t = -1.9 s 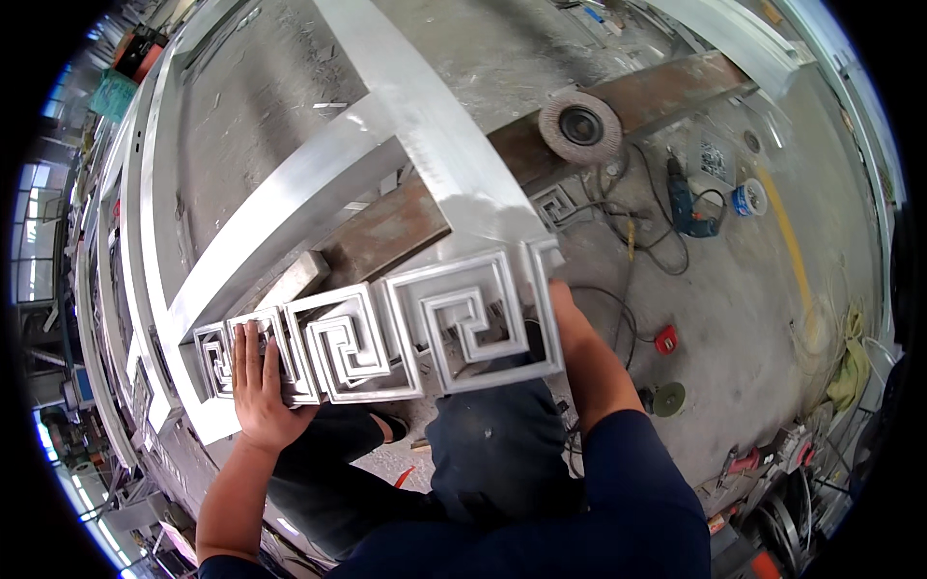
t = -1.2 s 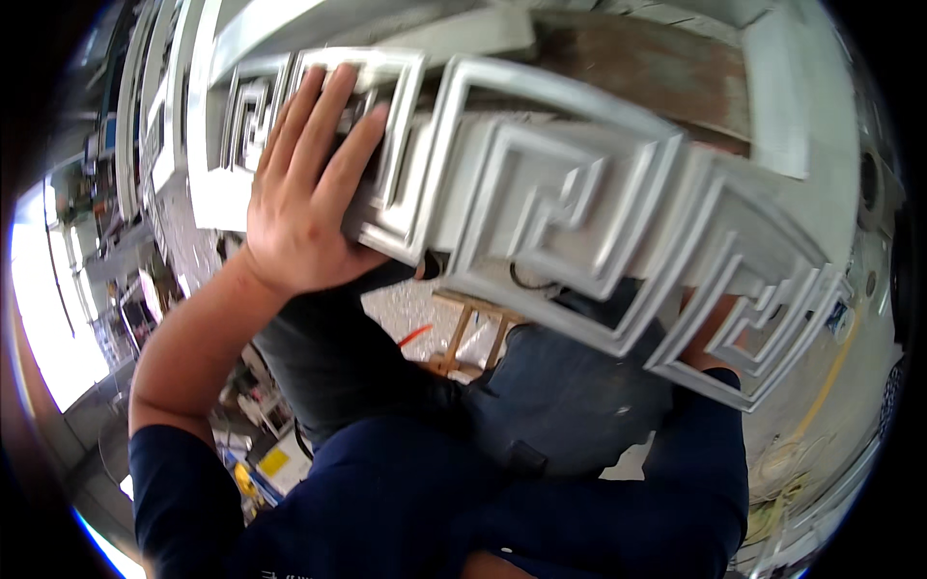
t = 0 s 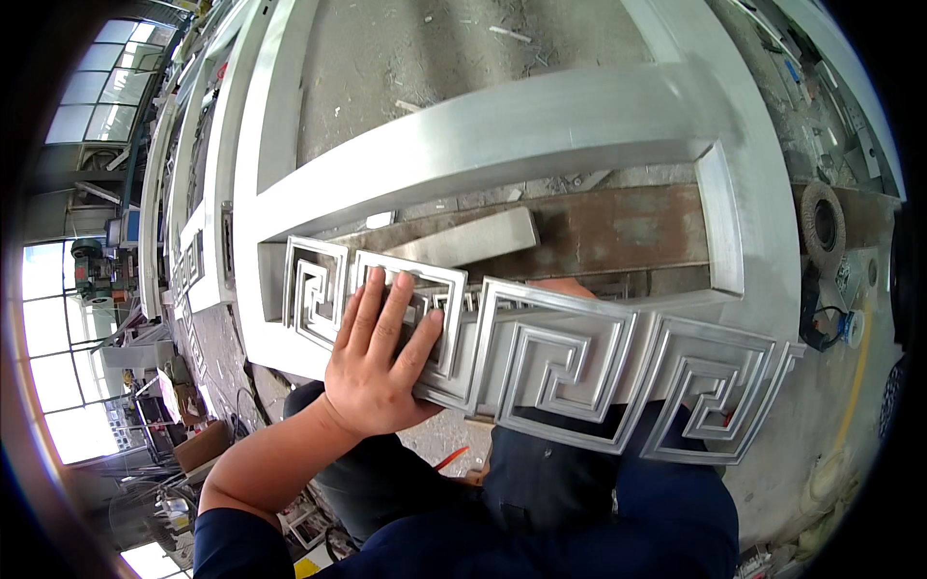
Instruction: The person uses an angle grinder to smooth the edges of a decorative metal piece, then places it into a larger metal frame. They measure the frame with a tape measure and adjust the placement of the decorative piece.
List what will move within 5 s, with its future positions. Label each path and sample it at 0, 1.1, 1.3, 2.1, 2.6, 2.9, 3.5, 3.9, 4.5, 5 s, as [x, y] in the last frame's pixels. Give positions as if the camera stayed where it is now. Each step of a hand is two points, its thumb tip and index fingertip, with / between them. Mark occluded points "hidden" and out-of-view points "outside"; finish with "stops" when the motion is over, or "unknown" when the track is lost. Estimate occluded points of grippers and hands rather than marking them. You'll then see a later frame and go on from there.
Greek-key decorative metal panel: [478, 345] [489, 337] [477, 339] [481, 308] [509, 277] [493, 257] [455, 304] [473, 306] [458, 316] [468, 304]
left hand: [448, 382]/[438, 311] [444, 388]/[444, 313] [447, 388]/[435, 308] [455, 361]/[436, 287] [515, 332]/[500, 249] [507, 334]/[489, 252] [404, 313]/[381, 255] [330, 283]/[331, 251] [342, 297]/[325, 269] [347, 276]/[313, 231]
right hand: [532, 273]/[547, 278] [530, 264]/[544, 266] [531, 252]/[544, 255] [739, 370]/[720, 360] [732, 451]/[757, 420] [650, 381]/[689, 310] [634, 384]/[660, 295] [627, 390]/[647, 300] [622, 387]/[665, 297] [635, 307]/[699, 254]

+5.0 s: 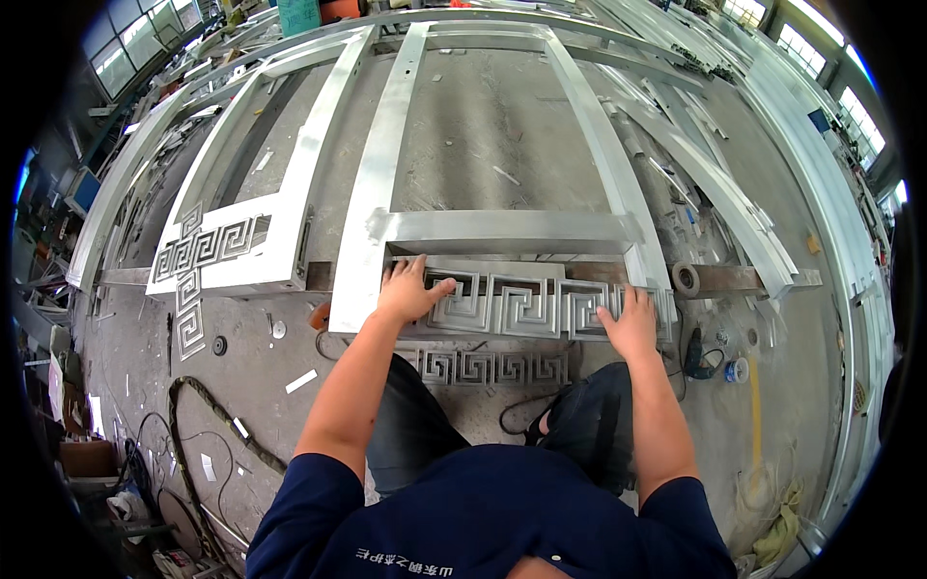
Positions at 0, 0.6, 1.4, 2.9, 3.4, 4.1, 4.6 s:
Greek-key decorative metal panel: [524, 307] [526, 302] [513, 273] [515, 283] [513, 284] [508, 288] [507, 290]
left hand: [447, 283]/[416, 252] [430, 282]/[410, 260] [411, 272]/[402, 261] [522, 328]/[505, 286] [547, 327]/[527, 280] [540, 328]/[524, 289] [528, 316]/[516, 296]
right hand: [602, 311]/[627, 287] [600, 298]/[615, 274] [565, 266]/[580, 258] [527, 322]/[537, 282] [536, 312]/[539, 279] [528, 311]/[541, 280] [526, 315]/[545, 286]

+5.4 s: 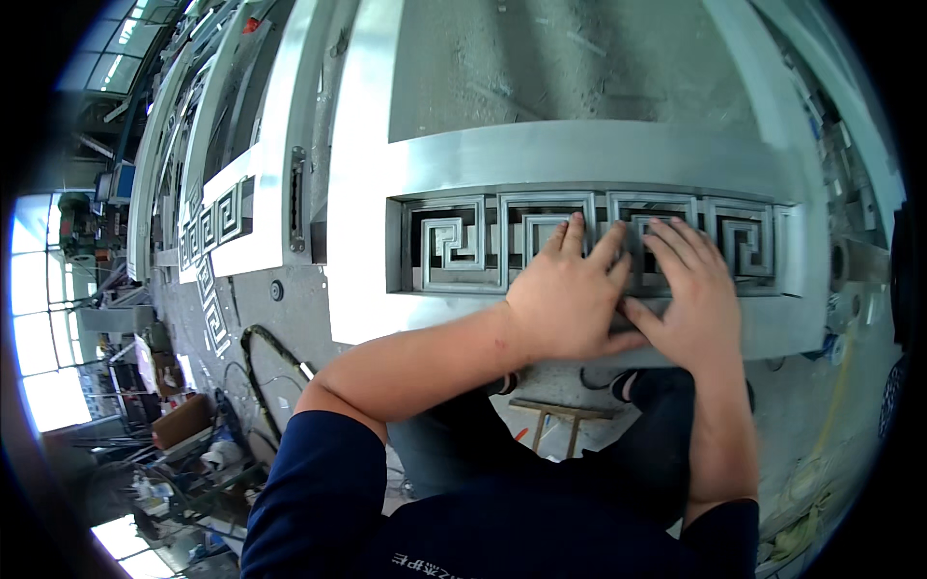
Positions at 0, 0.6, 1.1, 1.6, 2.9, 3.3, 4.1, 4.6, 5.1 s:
Greek-key decorative metal panel: [601, 242] [605, 219] [606, 216] [604, 216] [519, 143] [516, 150] [520, 147] [518, 149] hidden
left hand: [631, 329]/[618, 251] [447, 246]/[426, 250] [434, 241]/[428, 238] [402, 238]/[379, 248] [409, 229]/[367, 197] [408, 225]/[366, 199] [403, 231]/[368, 198] [403, 232]/[369, 200] unknown
right hand: [630, 302]/[656, 241] [664, 226]/[688, 214] [666, 222]/[686, 212] [672, 214]/[706, 196] [635, 236]/[636, 194] [643, 258]/[639, 213] [646, 182]/[661, 151] [644, 207]/[657, 190] [636, 214]/[647, 201]

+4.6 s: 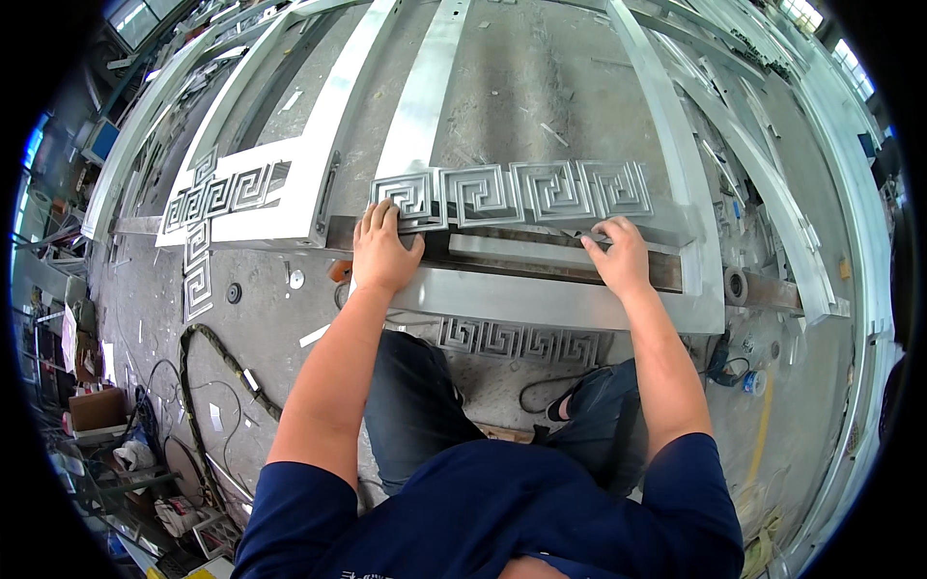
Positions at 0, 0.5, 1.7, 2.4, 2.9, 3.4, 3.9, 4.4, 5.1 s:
right hand: [587, 240]/[596, 231] [581, 246]/[588, 239] [568, 265]/[575, 244] [568, 263]/[575, 245] [568, 256]/[570, 240] [573, 263]/[575, 236] [570, 265]/[567, 240] [572, 266]/[574, 241] [585, 260]/[594, 235]

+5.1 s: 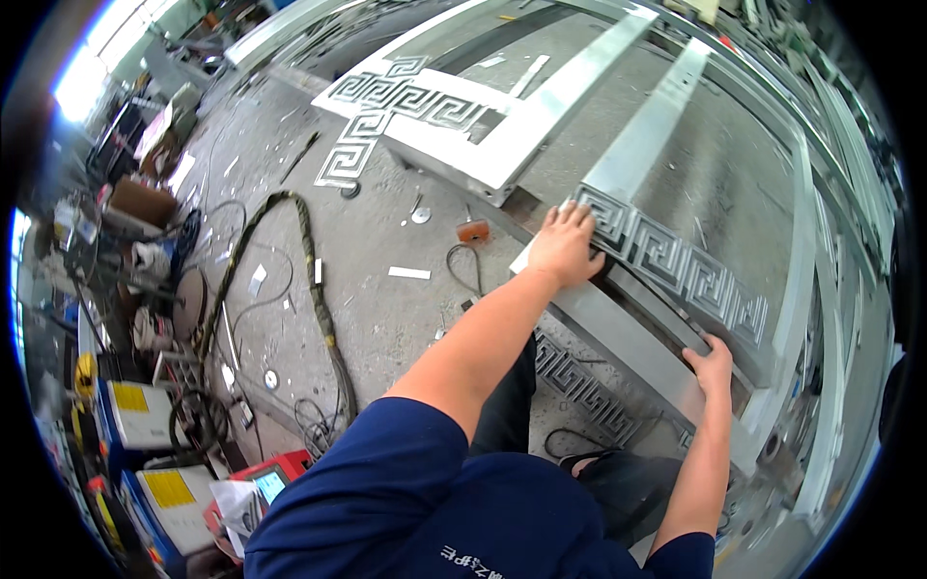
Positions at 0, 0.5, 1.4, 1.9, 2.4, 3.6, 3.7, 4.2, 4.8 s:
left hand: [602, 255]/[592, 217] [586, 245]/[579, 213] [589, 247]/[580, 217] [591, 247]/[583, 218] [585, 243]/[578, 213] [570, 256]/[557, 208] [567, 258]/[552, 208] [559, 258]/[540, 213] [550, 289]/[546, 243]
right hand: [689, 354]/[704, 339] [682, 352]/[701, 350] [684, 355]/[695, 356] [685, 357]/[696, 358] [683, 352]/[691, 358] [660, 359]/[689, 350] [658, 360]/[689, 348] [636, 380]/[682, 359] [642, 394]/[688, 370]

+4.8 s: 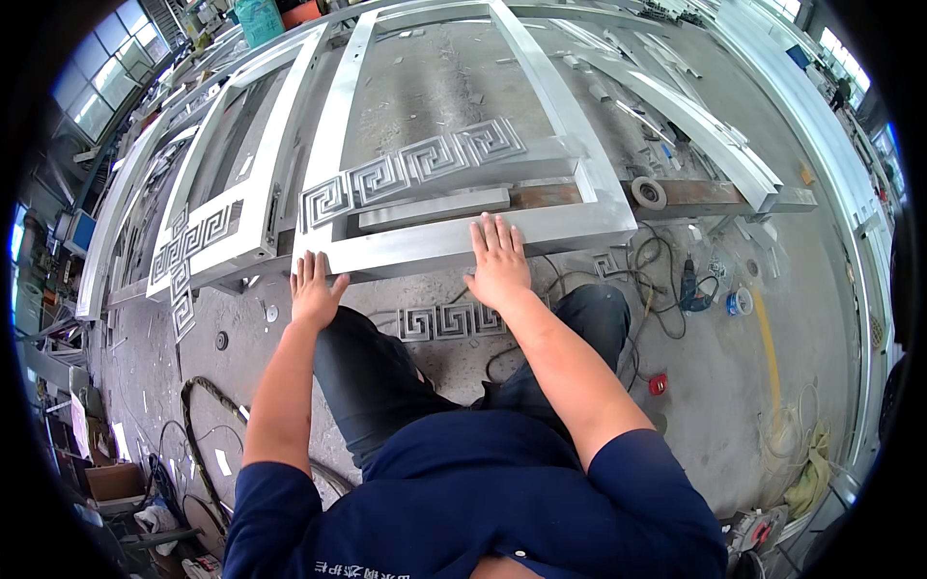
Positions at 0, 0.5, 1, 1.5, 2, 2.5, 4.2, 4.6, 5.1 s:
short silver metal bar: [433, 208] [433, 208] [433, 208] [433, 208] [433, 208] [426, 210] [440, 246] [438, 248] [438, 258]
red tape measure: [658, 384] [658, 384] [658, 384] [647, 369] [633, 352] [630, 347] [497, 367] [526, 366] [517, 345]
left hand: [336, 282]/[310, 260] [276, 355]/[263, 348] [427, 264]/[413, 234] [436, 263]/[414, 245] [448, 253]/[433, 228] [430, 224]/[420, 204] [471, 338]/[460, 332] [456, 254]/[447, 233] [464, 266]/[458, 233]
right hand: [462, 275]/[471, 224] [635, 306]/[658, 299] [640, 392]/[664, 390] [656, 393]/[670, 392] [629, 356]/[632, 348] [647, 334]/[634, 332] [483, 363]/[490, 346] [515, 328]/[519, 344] [519, 304]/[524, 324]

